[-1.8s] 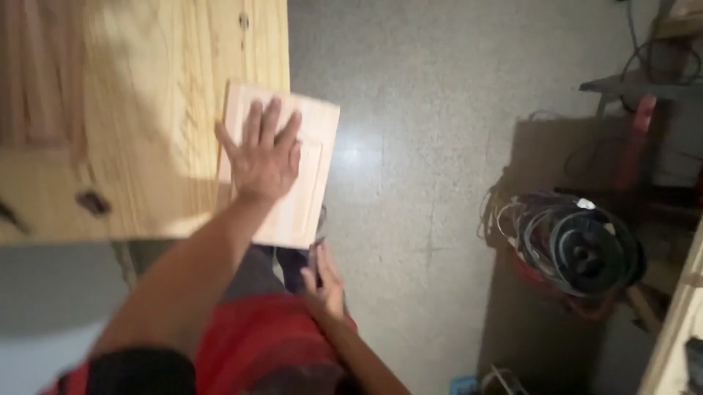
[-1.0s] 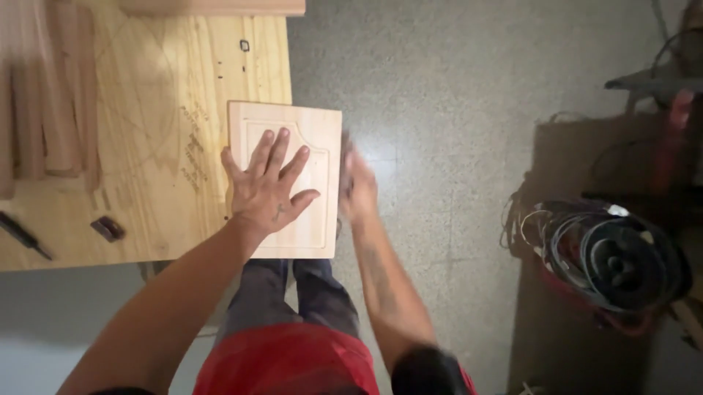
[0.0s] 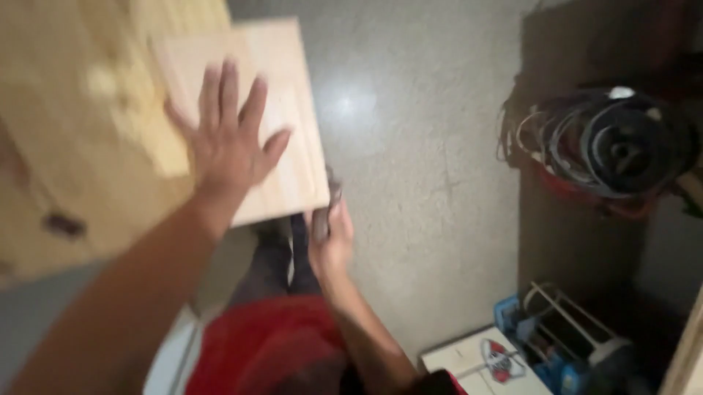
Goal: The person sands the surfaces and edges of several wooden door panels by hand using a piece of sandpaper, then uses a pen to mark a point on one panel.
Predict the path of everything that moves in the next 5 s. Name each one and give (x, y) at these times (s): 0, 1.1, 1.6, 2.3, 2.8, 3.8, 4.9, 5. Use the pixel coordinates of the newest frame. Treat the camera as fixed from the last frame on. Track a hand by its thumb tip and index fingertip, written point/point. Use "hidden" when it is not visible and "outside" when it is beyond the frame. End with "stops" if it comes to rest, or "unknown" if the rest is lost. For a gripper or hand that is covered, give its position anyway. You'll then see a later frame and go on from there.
light wooden panel with routed groove: (244, 123) (234, 126) (250, 126) (223, 146) (218, 137) (213, 148) (179, 171) (165, 221)
dark sandpaper block: (326, 208) (318, 188) (387, 264) (326, 182) (322, 116) (382, 230) outside outside
left hand: (290, 129)/(263, 75) (264, 120)/(248, 71) (342, 175)/(322, 151) (273, 92)/(247, 73) (273, 82)/(250, 72) (270, 115)/(255, 86) (141, 219)/(84, 166) (126, 204)/(61, 139)
right hand: (333, 207)/(329, 183) (311, 198)/(315, 170) (383, 274)/(391, 252) (337, 174)/(325, 161) (306, 116)/(316, 86) (386, 227)/(384, 210) (281, 145)/(304, 147) (263, 191)/(291, 179)

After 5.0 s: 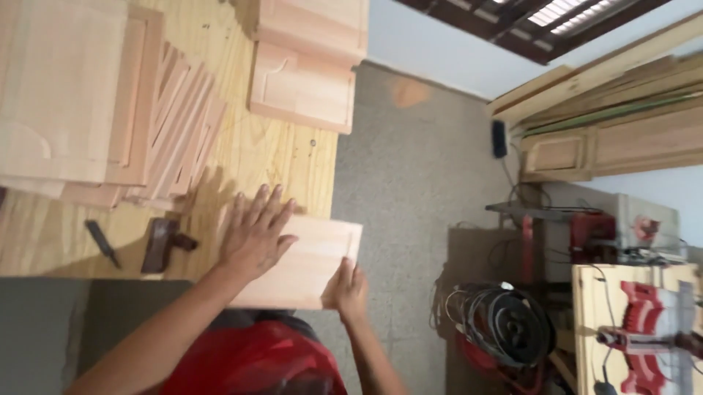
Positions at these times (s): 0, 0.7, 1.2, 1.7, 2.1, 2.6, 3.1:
light wooden panel with routed groove: (288, 259) (320, 268) (317, 200) (402, 264) (325, 265) (310, 284) (333, 273)
left hand: (295, 239)/(293, 203) (286, 224)/(265, 193) (301, 210)/(290, 242) (337, 286)/(351, 248) (321, 289)/(356, 279) (372, 362)/(398, 301) (317, 330)/(336, 244)
right hand: (346, 258)/(344, 263) (401, 278)/(383, 289) (368, 271)/(340, 264) (417, 359)/(415, 248) (386, 304)/(383, 279) (378, 321)/(377, 296) (400, 304)/(388, 286)

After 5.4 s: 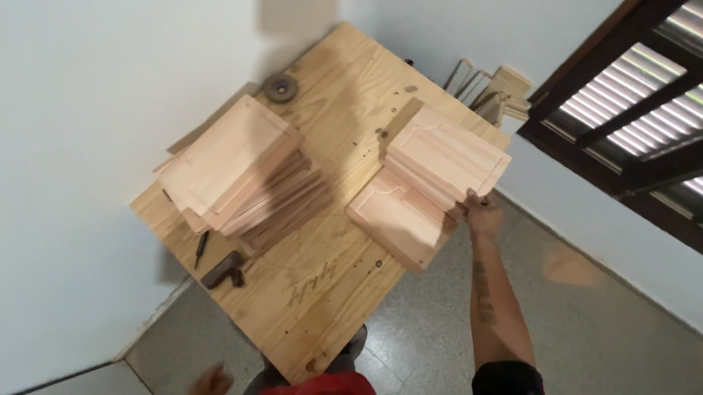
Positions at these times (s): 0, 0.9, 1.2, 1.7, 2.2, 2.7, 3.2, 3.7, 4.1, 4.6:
light wooden panel with routed groove: (449, 151) (426, 160) (426, 160) (426, 160) (426, 160) (426, 160) hidden hidden hidden hidden
light wooden panel with groove and darker stripe: (227, 160) (219, 195) (294, 348) (323, 341) (327, 328) (317, 330) (312, 330) (312, 330) (310, 330) (300, 332)
dark sandpaper block: (222, 270) (222, 270) (222, 270) (222, 266) (211, 266) (244, 352) outside outside outside (339, 372)
left hand: (231, 364)/(223, 354) (193, 285)/(192, 298) (209, 357)/(205, 366) (222, 280)/(218, 271) (216, 276)/(205, 264) (236, 368)/(244, 343) outside outside (353, 347)/(354, 328) (345, 343)/(344, 329)
right hand: (470, 193)/(473, 205) (333, 359)/(327, 346) outside (358, 389)/(342, 393) (361, 365)/(355, 370) (323, 387)/(328, 387) outside outside outside (337, 372)/(357, 358)

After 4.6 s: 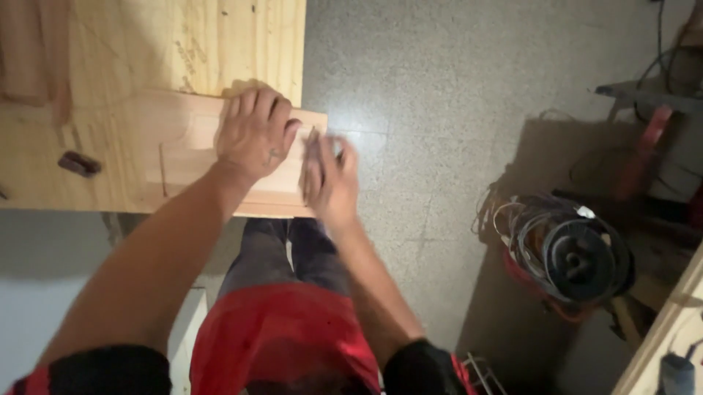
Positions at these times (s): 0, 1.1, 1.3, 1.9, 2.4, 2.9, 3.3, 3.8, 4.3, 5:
dark sandpaper block: (313, 162) (310, 193) (327, 93) (326, 205) (323, 183) (316, 176) (320, 117) (303, 109) (299, 115) (332, 140)
left hand: (297, 127)/(283, 111) (293, 118)/(280, 104) (294, 118)/(280, 106) (286, 112)/(272, 100) (286, 110)/(274, 103) (290, 122)/(272, 110) (292, 116)/(276, 104) (298, 137)/(286, 118) stops
right hand: (309, 164)/(322, 132) (313, 190)/(317, 167) (320, 117)/(328, 90) (322, 197)/(326, 173) (314, 192)/(325, 169) (318, 165)/(328, 143) (321, 117)/(327, 98) (316, 110)/(324, 120) (296, 125)/(328, 129) (329, 141)/(333, 120)

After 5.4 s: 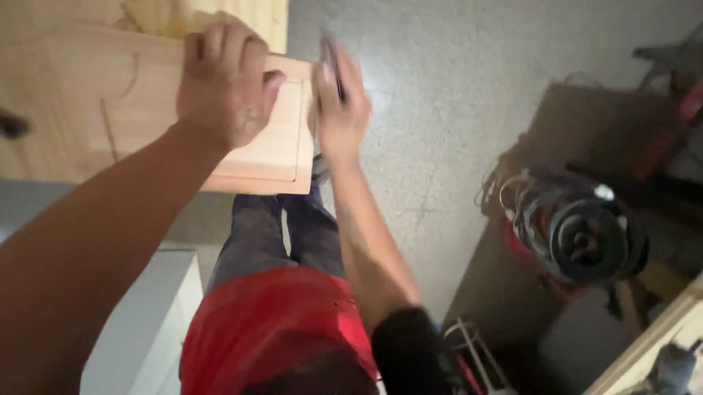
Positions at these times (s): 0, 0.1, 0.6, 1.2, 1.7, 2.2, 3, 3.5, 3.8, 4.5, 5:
light wooden panel with groove and darker stripe: (196, 112) (203, 126) (202, 137) (195, 120) (199, 122) (213, 132) (226, 140) (225, 146) (216, 131) (209, 127) (208, 119)
dark sandpaper block: (332, 66) (332, 61) (326, 125) (322, 178) (316, 204) (329, 192) (345, 140) (359, 157) (303, 221) (348, 129) (343, 137)
left hand: (282, 86)/(257, 64) (281, 86)/(256, 65) (272, 83)/(254, 74) (264, 71)/(254, 70) (279, 76)/(255, 56) (245, 87)/(236, 104) (238, 72)/(204, 46) (236, 75)/(215, 63) (303, 122)/(287, 101) (302, 122)/(287, 96) (297, 110)/(290, 99)
right hand: (322, 83)/(325, 56) (322, 73)/(325, 42) (333, 94)/(317, 86) (323, 179)/(318, 192) (317, 208)/(308, 199) (328, 197)/(359, 178) (343, 152)/(344, 120) (358, 163)/(369, 138) (304, 225)/(308, 198) (358, 127)/(346, 148) (342, 144)/(356, 116)

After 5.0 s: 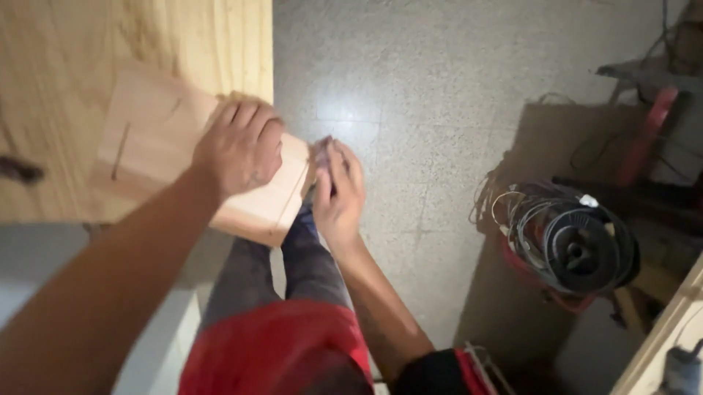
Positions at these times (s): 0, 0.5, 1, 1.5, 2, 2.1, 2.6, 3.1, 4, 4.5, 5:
light wooden panel with groove and darker stripe: (200, 154) (206, 160) (252, 140) (255, 137) (251, 132) (256, 142) (249, 126) (247, 126) (253, 142) (254, 126) (255, 134)
dark sandpaper block: (322, 162) (304, 137) (317, 217) (328, 193) (330, 110) (333, 65) (329, 75) (314, 181) (322, 182) (326, 183) (325, 193)
left hand: (280, 142)/(273, 132) (277, 146)/(272, 134) (289, 113)/(267, 57) (291, 120)/(267, 61) (295, 123)/(268, 60) (302, 124)/(270, 63) (299, 116)/(263, 54) (295, 112)/(265, 48) (290, 105)/(265, 62) (298, 113)/(268, 56) (292, 114)/(267, 60)
right hand: (321, 169)/(332, 143) (303, 141)/(300, 130) (322, 211)/(314, 197) (327, 193)/(321, 169) (327, 110)/(332, 85) (330, 72)/(333, 47) (328, 80)/(326, 52) (307, 177)/(318, 139) unknown

